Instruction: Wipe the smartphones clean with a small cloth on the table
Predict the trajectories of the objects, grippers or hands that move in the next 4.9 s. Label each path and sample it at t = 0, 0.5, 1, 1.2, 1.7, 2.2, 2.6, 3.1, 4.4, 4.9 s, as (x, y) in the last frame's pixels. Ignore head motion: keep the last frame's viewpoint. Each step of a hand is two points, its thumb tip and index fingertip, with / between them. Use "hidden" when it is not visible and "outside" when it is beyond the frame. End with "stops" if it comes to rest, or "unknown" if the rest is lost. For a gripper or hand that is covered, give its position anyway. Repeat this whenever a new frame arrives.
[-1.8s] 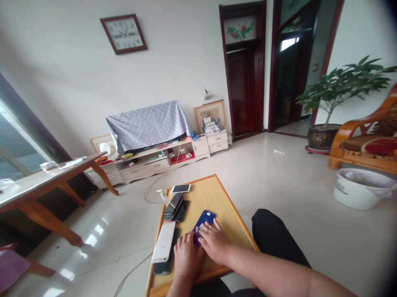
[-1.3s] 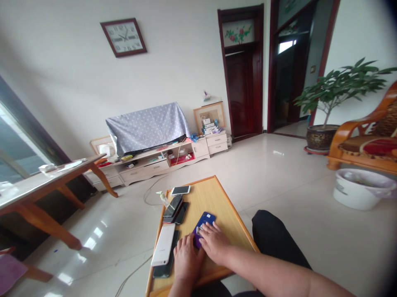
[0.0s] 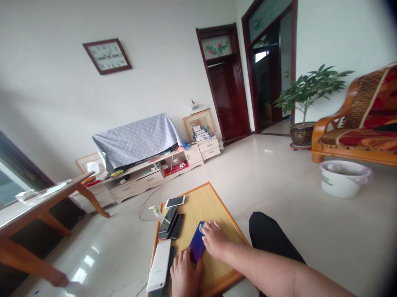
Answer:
blue-purple smartphone: (198, 241) (197, 241) (195, 241) (196, 241) (197, 240) (198, 239) (194, 242) (190, 245) (188, 249) (185, 249)
small white cloth: (202, 227) (197, 231) (194, 231) (192, 231) (191, 231) (195, 238) (195, 239) (190, 244) (188, 259) (189, 257)
left hand: (196, 262)/(191, 249) (197, 260)/(190, 251) (197, 260)/(191, 253) (197, 260)/(191, 252) (198, 261)/(191, 250) (196, 260)/(191, 250) (196, 261)/(188, 251) (193, 265)/(188, 255) (189, 269)/(187, 262) (189, 268)/(187, 262)
right hand: (203, 239)/(201, 228) (195, 241)/(193, 233) (192, 238)/(191, 235) (188, 241)/(188, 240) (188, 238)/(188, 236) (193, 248)/(192, 241) (195, 248)/(192, 242) (191, 254)/(189, 248) (189, 268)/(185, 261) (190, 264)/(188, 258)

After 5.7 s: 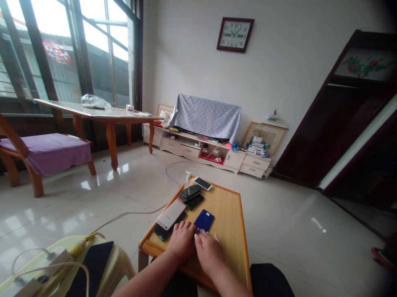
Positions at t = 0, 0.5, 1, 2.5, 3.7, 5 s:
small white cloth: (198, 232) (204, 225) (206, 223) (202, 226) hidden (210, 218)
left hand: (197, 238)/(196, 233) (200, 240)/(196, 232) (198, 242)/(197, 230) (198, 239)/(197, 229) (195, 239)/(195, 222) (196, 243)/(195, 224)
right hand: (198, 235)/(196, 233) (202, 231)/(201, 226) (203, 230)/(202, 225) (199, 230)/(199, 223) (196, 240)/(194, 224) (210, 227)/(210, 218)

